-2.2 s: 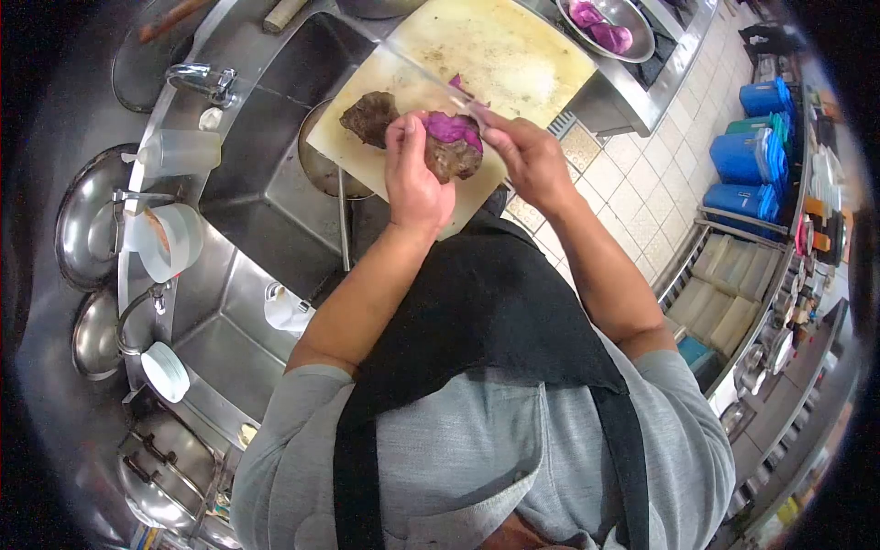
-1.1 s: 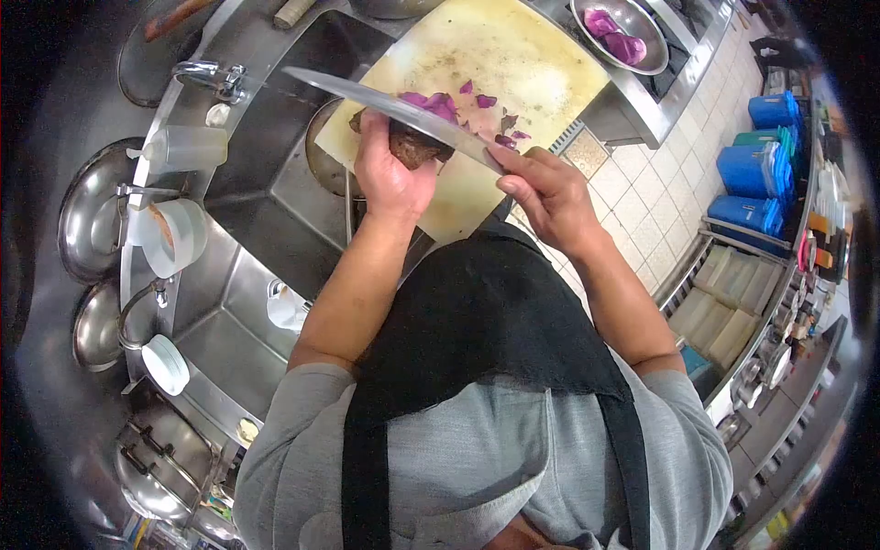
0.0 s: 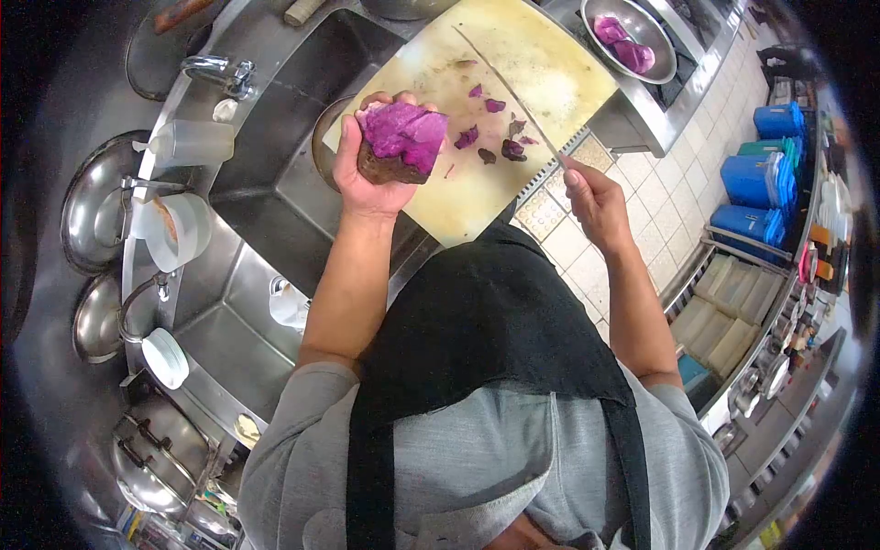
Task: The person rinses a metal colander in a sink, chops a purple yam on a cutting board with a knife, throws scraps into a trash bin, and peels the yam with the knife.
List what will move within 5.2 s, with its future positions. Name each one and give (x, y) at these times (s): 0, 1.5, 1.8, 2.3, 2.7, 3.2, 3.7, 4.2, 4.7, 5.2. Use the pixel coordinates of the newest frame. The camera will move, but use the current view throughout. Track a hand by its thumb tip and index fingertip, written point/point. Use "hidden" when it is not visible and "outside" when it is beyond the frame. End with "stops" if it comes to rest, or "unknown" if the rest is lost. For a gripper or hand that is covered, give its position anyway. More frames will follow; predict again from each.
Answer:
large kitchen knife: (520, 104) (476, 124) (445, 148) (437, 155) (493, 129) (444, 148) (461, 128) (506, 122) (453, 139) (505, 134)
partly peeled purple yam: (400, 143) (458, 162) (459, 152) (455, 154) (432, 148) (432, 148) (427, 144) (423, 141) (430, 147) (438, 144)
left hand: (340, 119)/(386, 97) (435, 143)/(459, 130) (424, 128)/(459, 121) (408, 134)/(440, 120) (394, 130)/(418, 107) (392, 131)/(419, 108) (390, 127)/(415, 106) (381, 124)/(408, 98) (391, 125)/(416, 107) (400, 121)/(425, 106)
right hand: (567, 173)/(561, 163) (537, 205)/(535, 183) (519, 219)/(519, 190) (514, 222)/(514, 191) (553, 204)/(553, 182) (521, 213)/(522, 181) (534, 205)/(533, 181) (553, 189)/(556, 171) (525, 204)/(527, 174) (546, 198)/(539, 180)

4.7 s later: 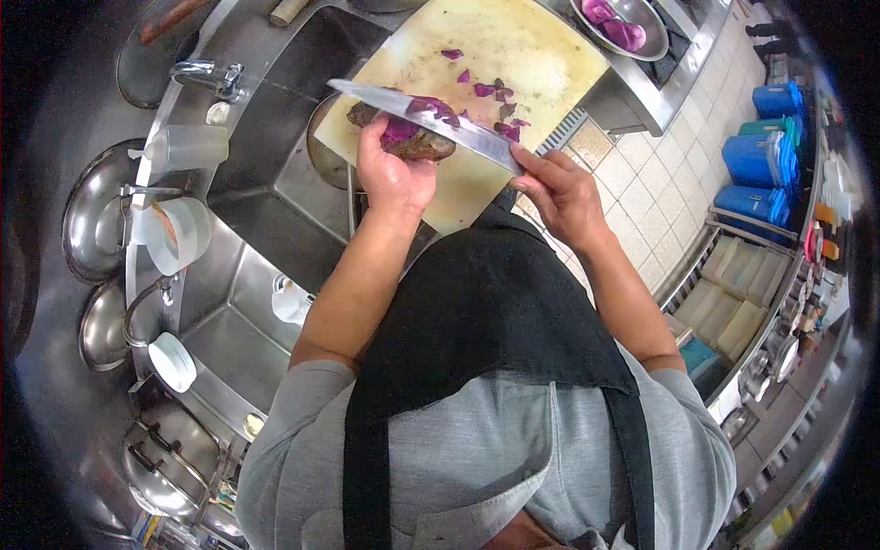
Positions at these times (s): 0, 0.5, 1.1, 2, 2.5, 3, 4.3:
large kitchen knife: (440, 124) (494, 116) (437, 122) (484, 145) (482, 108) (462, 114) (491, 119)
partly peeled purple yam: (418, 133) (427, 130) (452, 149) (440, 146) (447, 141) (446, 131) (455, 121)
left hand: (377, 114)/(401, 94) (386, 109)/(411, 93) (433, 128)/(452, 126) (413, 120)/(427, 122) (412, 119)/(450, 121) (414, 113)/(460, 119) (423, 91)/(437, 87)
right hand: (517, 186)/(518, 155) (539, 178)/(532, 161) (520, 190)/(517, 162) (546, 206)/(546, 182) (545, 193)/(537, 178) (526, 181)/(516, 168) (539, 184)/(533, 173)

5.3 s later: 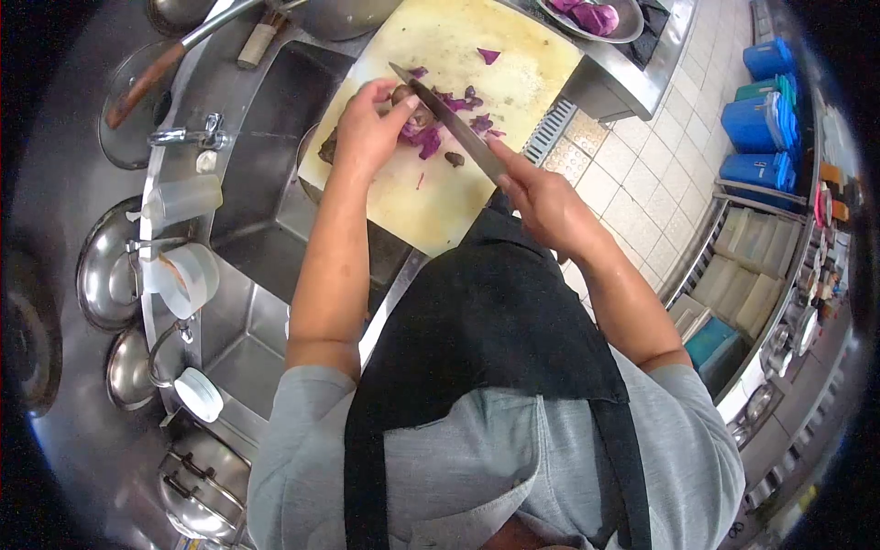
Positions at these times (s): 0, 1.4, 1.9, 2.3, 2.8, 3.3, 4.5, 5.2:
large kitchen knife: (458, 131) (460, 110) (463, 126) (445, 123) (484, 92) (525, 81) (461, 120) (380, 199)
partly peeled purple yam: (413, 115) (417, 117) (418, 116) (416, 121) (415, 118) (400, 110) (409, 159) (412, 170)
left hand: (413, 101)/(391, 88) (412, 123)/(394, 101) (416, 121)/(396, 100) (410, 120)/(390, 102) (429, 117)/(389, 92) (401, 121)/(378, 91) (354, 145)/(409, 129) (358, 153)/(415, 149)
right hand: (507, 178)/(498, 140) (506, 170)/(495, 131) (514, 196)/(499, 149) (495, 190)/(470, 141) (533, 158)/(524, 116) (557, 149)/(553, 116) (530, 180)/(516, 163) (490, 228)/(481, 189)

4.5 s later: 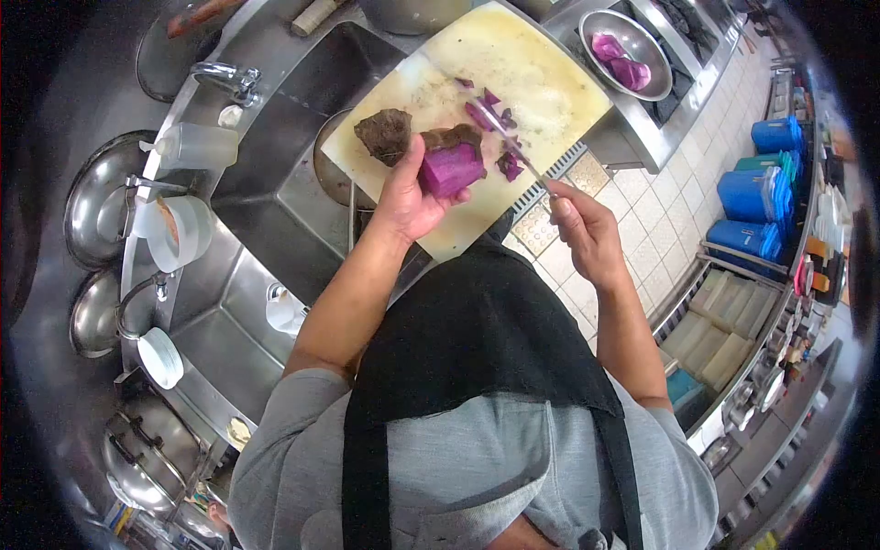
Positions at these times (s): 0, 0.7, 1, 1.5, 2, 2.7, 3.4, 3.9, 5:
large kitchen knife: (506, 136) (421, 188) (419, 189) (422, 181) (446, 143) (417, 172) (486, 124) (436, 161) (469, 122)
partly peeled purple yam: (450, 159) (453, 170) (450, 167) (447, 168) (434, 186) (432, 184) (428, 171) (435, 180) (428, 175)
left hand: (403, 133)/(454, 133) (408, 141)/(458, 152) (402, 137)/(452, 141) (402, 143)/(444, 147) (395, 147)/(450, 150) (377, 154)/(438, 145) (385, 143)/(439, 142) (387, 144)/(435, 145) (400, 153)/(439, 142)
right hand: (557, 203)/(544, 186) (517, 237)/(515, 200) (515, 240)/(515, 204) (517, 236)/(515, 197) (523, 212)/(528, 179) (509, 229)/(508, 191) (549, 204)/(553, 180) (522, 213)/(527, 180) (532, 201)/(543, 173)

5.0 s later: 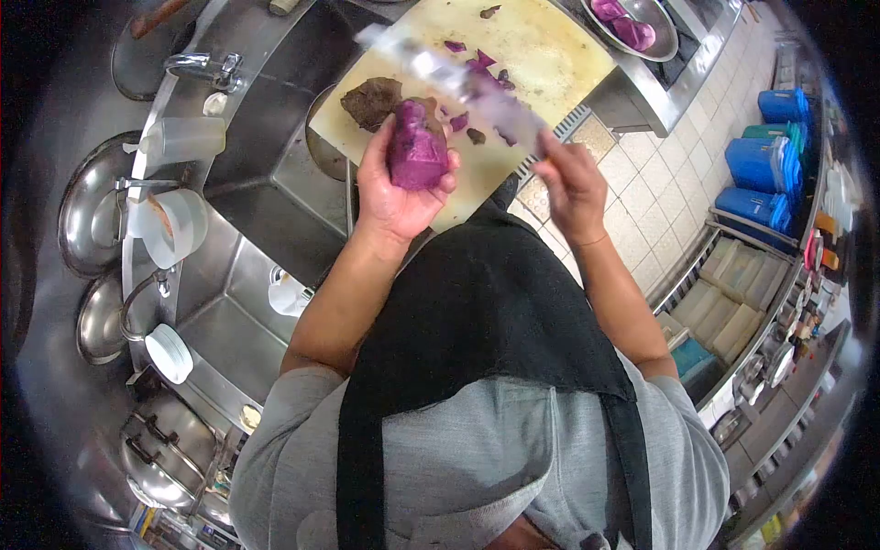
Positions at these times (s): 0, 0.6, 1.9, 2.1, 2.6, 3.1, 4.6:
large kitchen knife: (461, 85) (393, 138) (404, 136) (404, 137) (482, 111) (414, 117) (425, 123)
left hand: (387, 121)/(429, 107) (392, 122)/(430, 112) (435, 145)/(443, 127) (447, 159)/(447, 128) (436, 149)/(458, 118) (451, 153)/(448, 114) (425, 138)/(438, 107)
right hand: (534, 165)/(544, 135) (507, 195)/(500, 160) (510, 195)/(507, 163) (509, 194)/(506, 160) (539, 167)/(523, 147) (505, 186)/(505, 156) (519, 188)/(520, 151)

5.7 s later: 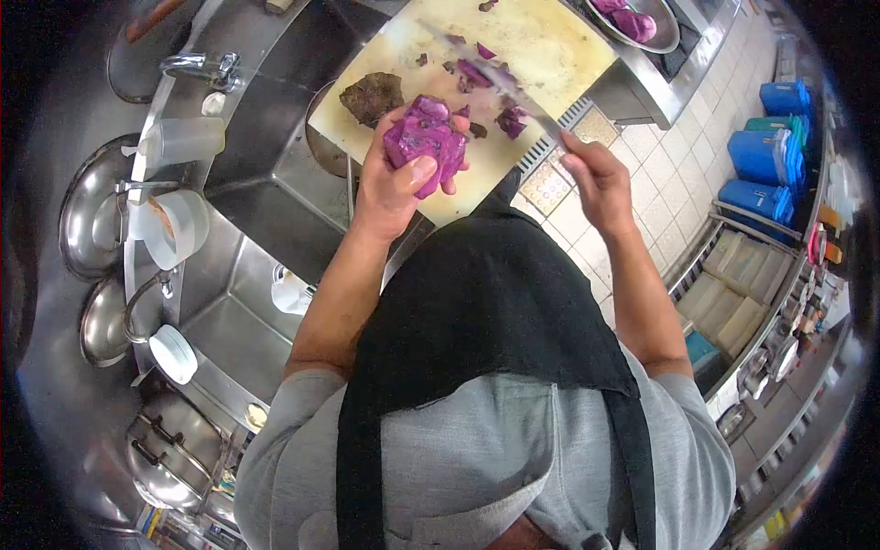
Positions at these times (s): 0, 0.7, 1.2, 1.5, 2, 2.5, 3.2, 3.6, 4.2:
large kitchen knife: (502, 82) (504, 118) (426, 136) (423, 138) (411, 107) (413, 97) (447, 73) (415, 122) (418, 127)
left hand: (429, 153)/(430, 105) (417, 165)/(416, 118) (383, 115)/(428, 99) (382, 118)/(424, 103) (442, 134)/(420, 106) (449, 137)/(425, 106) (407, 121)/(424, 101) (396, 123)/(439, 112) (398, 118)/(447, 113)
right hand: (565, 156)/(562, 136) (555, 167)/(552, 151) (533, 190)/(531, 158) (526, 191)/(523, 160) (496, 175)/(499, 144) (494, 164)/(492, 136) (539, 152)/(523, 140) (520, 177)/(511, 154) (524, 180)/(517, 151)

